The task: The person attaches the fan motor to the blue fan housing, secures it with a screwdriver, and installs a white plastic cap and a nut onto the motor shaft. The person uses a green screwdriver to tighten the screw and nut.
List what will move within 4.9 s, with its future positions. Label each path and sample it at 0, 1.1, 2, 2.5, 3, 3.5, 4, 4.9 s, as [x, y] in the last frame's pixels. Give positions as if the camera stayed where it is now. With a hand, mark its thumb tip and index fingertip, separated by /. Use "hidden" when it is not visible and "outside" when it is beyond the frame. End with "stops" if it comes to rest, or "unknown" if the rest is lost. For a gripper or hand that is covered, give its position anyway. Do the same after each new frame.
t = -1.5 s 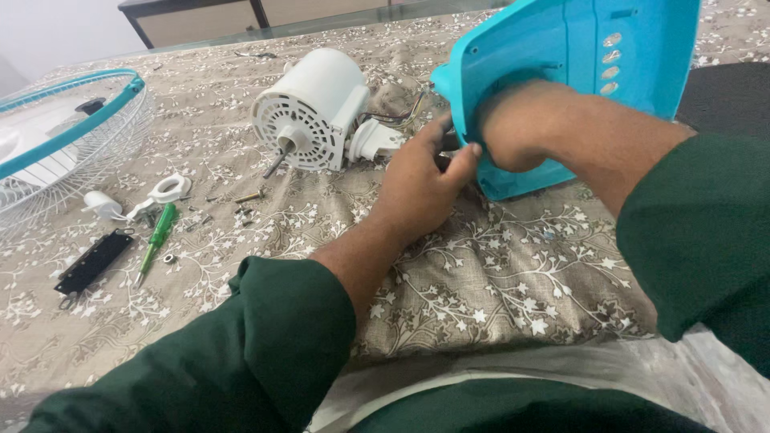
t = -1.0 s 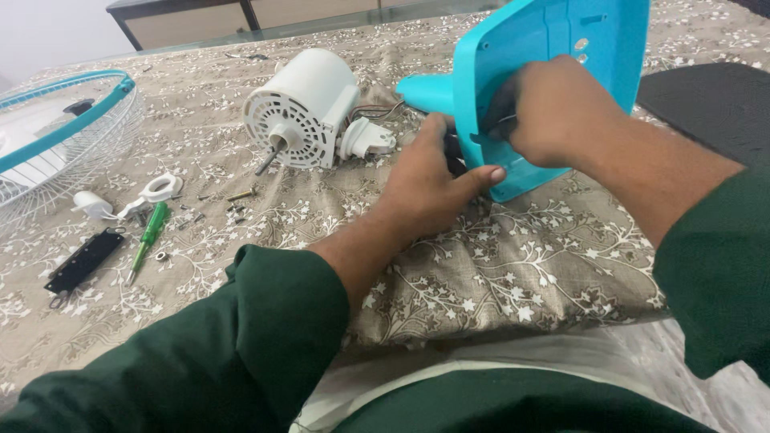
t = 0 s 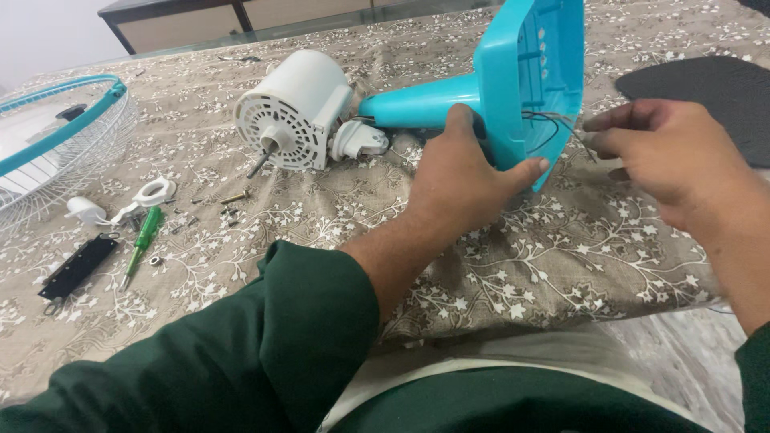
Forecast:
blue fan base housing: [499, 94] [490, 42] [525, 58] [514, 54] [492, 69] [527, 77] [526, 69] [556, 73]
bundle of motor wires: [558, 124] [502, 66] [499, 106] [496, 99] [540, 76] [584, 83] [578, 91] hidden
left hand: [541, 168]/[473, 127] [498, 139]/[480, 95] [468, 14]/[439, 35] [480, 38]/[472, 68] [473, 143]/[453, 98] [572, 172]/[505, 117] [601, 153]/[516, 94] [630, 174]/[539, 119]
right hand: [596, 138]/[591, 131] [477, 71]/[474, 111] [497, 118]/[498, 125] [488, 110]/[488, 129] [504, 98]/[501, 116] [527, 100]/[520, 105] [521, 107]/[519, 113] [565, 45]/[573, 63]

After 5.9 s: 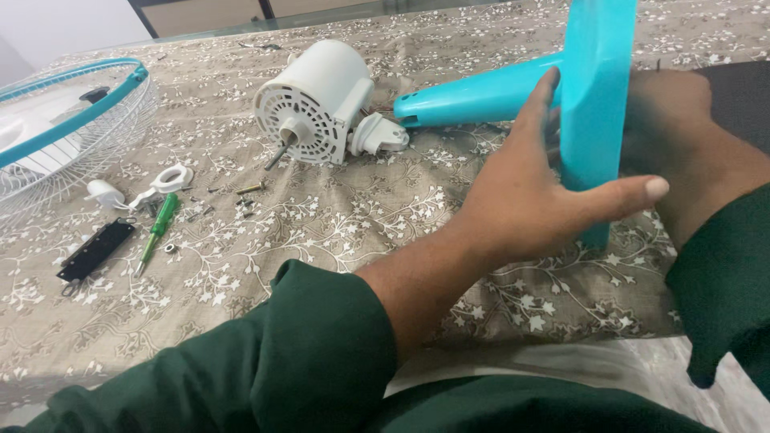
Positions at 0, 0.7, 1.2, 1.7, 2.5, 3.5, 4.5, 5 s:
blue fan base housing: [577, 96] [569, 102] [581, 79] [594, 70] [569, 73] [557, 43] [549, 39] [542, 42]
white fan motor: [314, 103] [318, 84] [303, 95] [295, 100] [291, 99] stops
left hand: [669, 197]/[564, 63] [359, 162]/[370, 95] [342, 147]/[345, 97] [342, 138]/[334, 89] [345, 136]/[332, 91] [344, 121]/[324, 84] [341, 112]/[318, 91] [340, 115]/[318, 87]
right hand: [623, 35]/[616, 58] [630, 143]/[679, 78] [577, 126]/[594, 121] [615, 110]/[652, 43] [581, 120]/[592, 79] [587, 30]/[589, 29] [589, 15]/[592, 18] [573, 28]/[577, 9]

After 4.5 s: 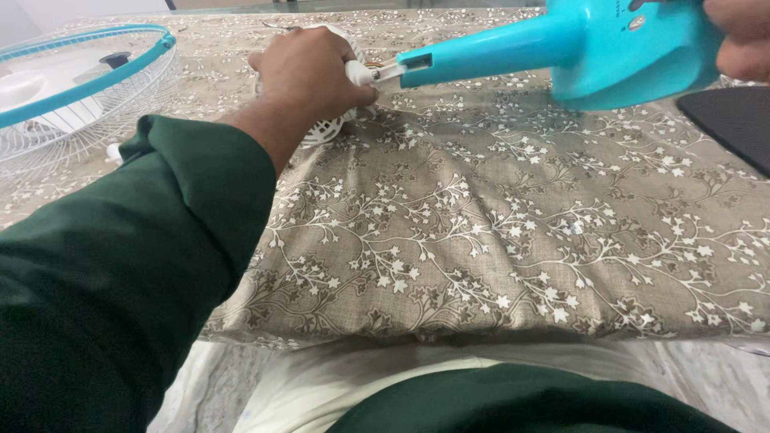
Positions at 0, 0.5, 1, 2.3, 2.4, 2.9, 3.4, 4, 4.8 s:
blue fan base housing: [590, 42] [586, 43] [580, 55] [597, 87] [607, 86] [625, 92] [630, 95] [630, 90] [619, 83]
white fan motor: [315, 84] [314, 83] [317, 86] [313, 103] [316, 104] [347, 129] [352, 131] [346, 134] [342, 132]
bundle of motor wires: [375, 64] [375, 64] [375, 64] [375, 64] [375, 64] [375, 64] [375, 64] [386, 73] [398, 83]
left hand: [369, 100]/[348, 77] [368, 103]/[348, 73] [372, 114]/[347, 80] [296, 65]/[294, 98] [296, 64]/[294, 98] [335, 98]/[333, 127] [397, 54]/[387, 26] [396, 98]/[412, 88] [387, 85]/[405, 76]
right hand: [635, 19]/[636, 23] [622, 30]/[627, 11] [613, 68]/[635, 16] [592, 163]/[609, 139] [604, 158]/[619, 130] [643, 170]/[682, 89] [686, 117]/[692, 81] [689, 113]/[690, 86] [501, 193]/[517, 154]

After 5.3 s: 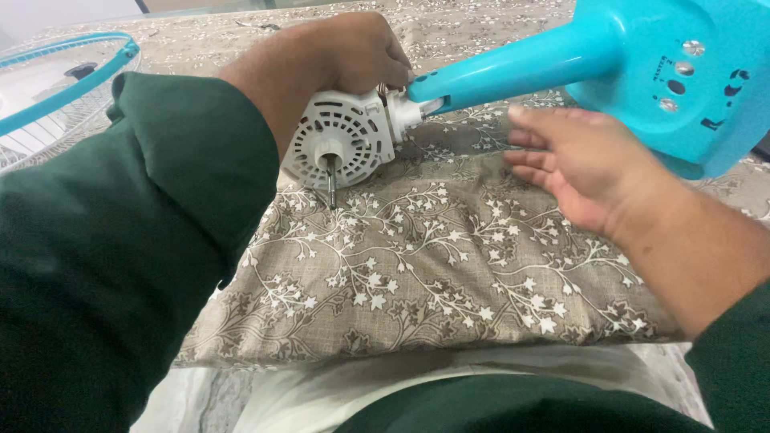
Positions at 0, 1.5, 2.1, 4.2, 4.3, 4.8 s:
blue fan base housing: [632, 58] [623, 63] [629, 61] [639, 68] [643, 68] [640, 62]
left hand: [399, 81]/[405, 70] [381, 86]/[398, 80] [378, 87]/[408, 84] [426, 126]/[414, 97] [427, 127]/[416, 97] [427, 128]/[419, 92]
right hand: [515, 113]/[512, 113] [499, 68]/[468, 78] [499, 66]/[468, 76] [745, 82]/[742, 49] [743, 82]/[740, 50] [737, 88]/[735, 52]

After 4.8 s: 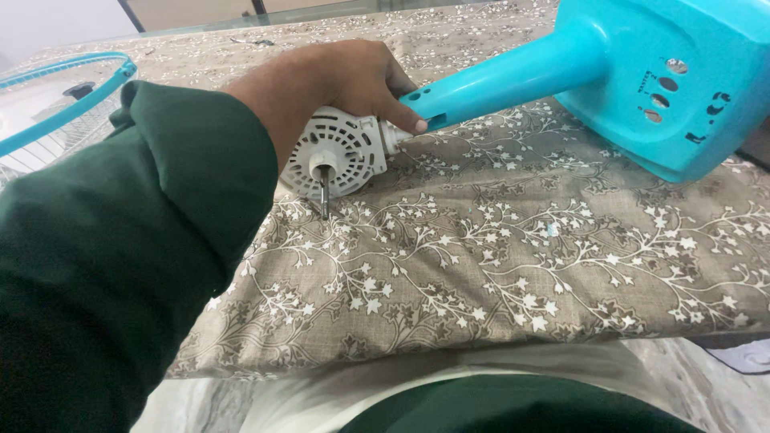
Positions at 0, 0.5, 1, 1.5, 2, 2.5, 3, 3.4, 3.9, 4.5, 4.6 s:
blue fan base housing: [620, 66] [627, 72] [624, 65] [414, 115] stops
white fan motor: [334, 138] [336, 135] [321, 127] stops
long brass bolt: hidden hidden hidden [254, 193] [254, 193] [255, 196] [257, 199] [259, 202] [461, 118] [469, 71] [458, 69]
small metal nut: hidden hidden hidden [172, 255] [172, 255] hidden hidden hidden [389, 187] hidden hidden
left hand: [414, 135]/[406, 100] [406, 137]/[409, 99] [419, 91]/[412, 55] [228, 41]/[231, 40] [65, 226]/[62, 227] [141, 264]/[139, 258] [128, 262]/[120, 260] [111, 250]/[103, 248] [365, 174]/[378, 181] [440, 125]/[446, 126] [439, 125]/[444, 125]
right hand: [712, 90]/[710, 55] [704, 97]/[701, 53] [717, 86]/[725, 58] [582, 97]/[607, 85] [241, 278]/[228, 238] [239, 230]/[231, 213] [217, 217]/[207, 210] [211, 215]/[203, 211] [463, 106]/[469, 95] [472, 62]/[474, 41] [463, 62]/[463, 44]

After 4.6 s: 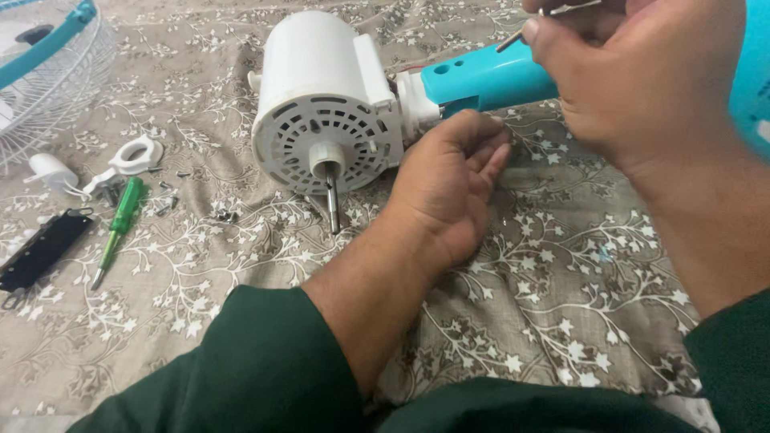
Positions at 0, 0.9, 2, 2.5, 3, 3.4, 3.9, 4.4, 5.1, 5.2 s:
blue fan base housing: [511, 75] [487, 76] [545, 75] [551, 67] [575, 54] [583, 61] outside [751, 14] [758, 20] [759, 21]
long brass bolt: [513, 38] hidden hidden hidden [483, 45] [483, 20] [444, 61] hidden hidden hidden
left hand: [488, 118]/[492, 116] [416, 88]/[462, 97] [425, 83]/[469, 88] [417, 83]/[464, 92] [467, 92]/[479, 89] [483, 100]/[485, 95] [501, 119]/[486, 105] [475, 101]/[471, 86] [459, 128]/[457, 108] [459, 130]/[458, 110]
right hand: [543, 36]/[549, 10] [488, 49]/[472, 46] [459, 119]/[455, 52] [459, 119]/[434, 49] [487, 62]/[448, 34] [469, 20]/outside [445, 51]/[447, 29] [474, 90]/[444, 53] [470, 124]/[445, 74] [470, 124]/[446, 72]

